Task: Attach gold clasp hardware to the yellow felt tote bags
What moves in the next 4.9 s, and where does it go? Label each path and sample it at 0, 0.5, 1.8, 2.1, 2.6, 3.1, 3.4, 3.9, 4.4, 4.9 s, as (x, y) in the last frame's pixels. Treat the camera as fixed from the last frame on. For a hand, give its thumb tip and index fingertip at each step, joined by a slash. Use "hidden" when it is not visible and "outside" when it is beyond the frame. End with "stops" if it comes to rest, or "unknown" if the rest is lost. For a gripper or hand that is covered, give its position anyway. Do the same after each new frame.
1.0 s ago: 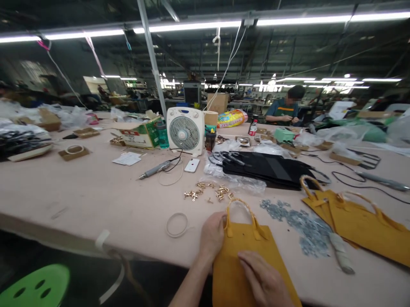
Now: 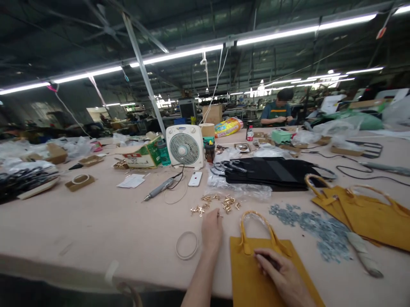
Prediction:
yellow felt tote bag: (266, 271) (267, 281) stops
gold turn-lock clasp: (220, 215) (266, 236) (269, 243) (268, 243) (268, 245) (271, 247) (273, 249) (273, 247) (266, 249) (226, 245)
left hand: (219, 218)/(220, 209) (259, 239)/(263, 231) (266, 246)/(269, 236) (266, 245)/(270, 239) (267, 245)/(271, 243) (269, 249)/(276, 244) (269, 252)/(277, 247) (267, 251)/(276, 245) (252, 253)/(255, 239) (197, 256)/(202, 239)
right hand: (258, 257)/(253, 255) (272, 244)/(265, 235) (274, 246)/(272, 246) (275, 247)/(272, 247) (275, 251)/(272, 249) (278, 247)/(272, 247) (279, 245)/(273, 250) (278, 248)/(268, 245) (268, 254)/(268, 244) (226, 252)/(224, 242)

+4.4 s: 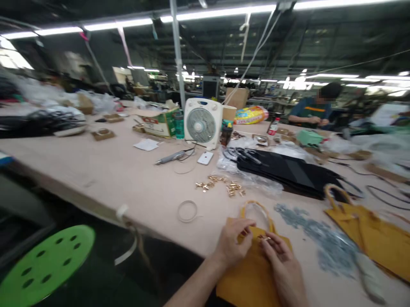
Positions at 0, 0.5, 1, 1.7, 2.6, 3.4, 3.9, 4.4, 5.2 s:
gold turn-lock clasp: (263, 238) (223, 223) (218, 220) hidden (220, 219) (232, 213) (248, 216) (245, 218) (242, 216)
left hand: (249, 236)/(256, 226) (194, 223)/(202, 210) (192, 225)/(199, 210) (196, 219)/(202, 217) (196, 214)/(201, 202) (231, 214)/(234, 213) (244, 220)/(248, 216) (244, 221)/(248, 216) (240, 215)/(242, 215)
right hand: (264, 243)/(265, 234) (223, 228)/(222, 219) (212, 219)/(209, 211) (202, 220)/(198, 218) (238, 208)/(237, 207) (256, 212)/(254, 212) (253, 216)/(248, 211) (251, 217)/(247, 214) (246, 219)/(243, 213)

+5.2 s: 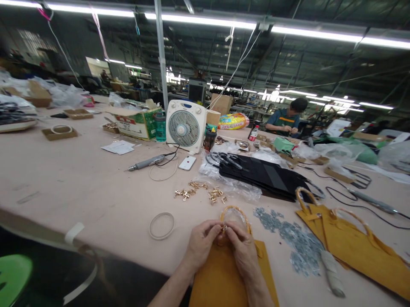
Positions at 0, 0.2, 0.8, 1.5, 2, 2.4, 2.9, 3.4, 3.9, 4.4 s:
yellow felt tote bag: (231, 276) (231, 276) (231, 276) (231, 276) (231, 276) (234, 285) (238, 281) (241, 277) (238, 276) (236, 276)
gold turn-lock clasp: (224, 228) (223, 227) (224, 229) (228, 230) (227, 229) (252, 239) (253, 241) (253, 241) (250, 243) (248, 243)
left hand: (221, 227)/(223, 226) (221, 227)/(223, 226) (226, 236)/(225, 230) (226, 235)/(228, 226) (221, 228)/(225, 229) (217, 225)/(217, 218) (231, 233)/(235, 234) (228, 231)/(241, 239) (226, 232)/(240, 239) (225, 233)/(239, 240)
right hand: (228, 230)/(225, 224) (226, 229)/(222, 225) (229, 229)/(223, 224) (231, 228)/(226, 227) (229, 232)/(226, 227) (253, 244)/(252, 234) (253, 246)/(250, 238) (253, 246)/(249, 238) (251, 250)/(246, 238) (249, 248)/(244, 235)

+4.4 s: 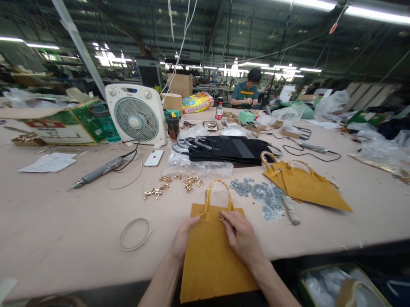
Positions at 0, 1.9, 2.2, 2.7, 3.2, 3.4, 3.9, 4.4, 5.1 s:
yellow felt tote bag: (215, 252) (218, 251) (213, 252) (217, 255) (214, 240) (211, 234) (211, 231) (208, 232) (217, 230)
gold turn-lock clasp: (222, 218) (218, 220) (215, 223) (216, 223) (217, 221) (217, 222) (215, 222) hidden hidden
left hand: (200, 218)/(215, 218) (198, 228)/(208, 219) (194, 239)/(186, 214) (202, 218)/(196, 225) (192, 212)/(197, 209) (192, 215)/(196, 211) (189, 217)/(192, 209) (181, 222)/(188, 207) (185, 213)/(189, 203)
right hand: (225, 222)/(218, 213) (221, 237)/(217, 221) (229, 228)/(228, 215) (229, 226)/(224, 220) (239, 219)/(235, 211) (235, 207)/(231, 200) (202, 183)/(200, 182) (168, 198)/(163, 195) (166, 195)/(160, 182)

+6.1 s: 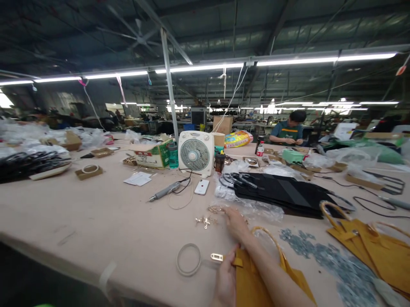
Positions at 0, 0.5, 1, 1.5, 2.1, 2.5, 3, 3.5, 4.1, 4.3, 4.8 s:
yellow felt tote bag: (269, 283) (266, 286) (266, 291) (266, 290) outside outside outside outside (282, 300) (281, 297) outside
gold turn-lock clasp: hidden hidden hidden (273, 279) (271, 274) (265, 262) (267, 264) (270, 267) stops
small gold clasp fitting: hidden hidden hidden (241, 213) (247, 215) (252, 216) (252, 265) (250, 264) (246, 265) (246, 263) (248, 266)
left hand: (236, 251)/(245, 245) (233, 249)/(244, 243) (236, 248)/(246, 243) (232, 250)/(239, 242) (231, 249)/(234, 239) (232, 248)/(231, 237) (239, 252)/(238, 244) (239, 252)/(240, 246) (241, 253)/(244, 250) (244, 254)/(244, 250) (244, 256)/(245, 257)
right hand: (228, 217)/(219, 209) (224, 213)/(217, 208) (224, 235)/(215, 224) (244, 215)/(239, 215) unknown

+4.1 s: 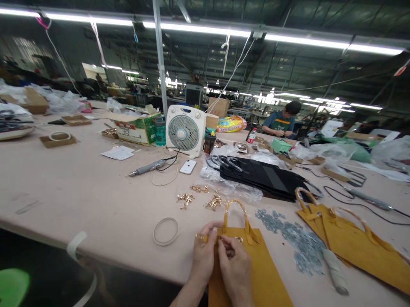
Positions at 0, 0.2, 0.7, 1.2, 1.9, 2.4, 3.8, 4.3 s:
yellow felt tote bag: (247, 266) (247, 264) (250, 275) (254, 267) (247, 256) (252, 272) (258, 272) (248, 260)
left hand: (216, 227)/(219, 224) (218, 228)/(220, 225) (218, 230)/(220, 231) (218, 232)/(219, 236) (222, 239)/(220, 236) (223, 241)/(219, 237) (227, 240)/(225, 229) (220, 232)/(223, 229)
right hand: (219, 240)/(218, 239) (220, 238)/(217, 241) (223, 241)/(221, 237) (219, 241)/(214, 239) (227, 235)/(224, 228) (229, 232)/(226, 226) (232, 233)/(230, 225) (228, 194)/(223, 194)

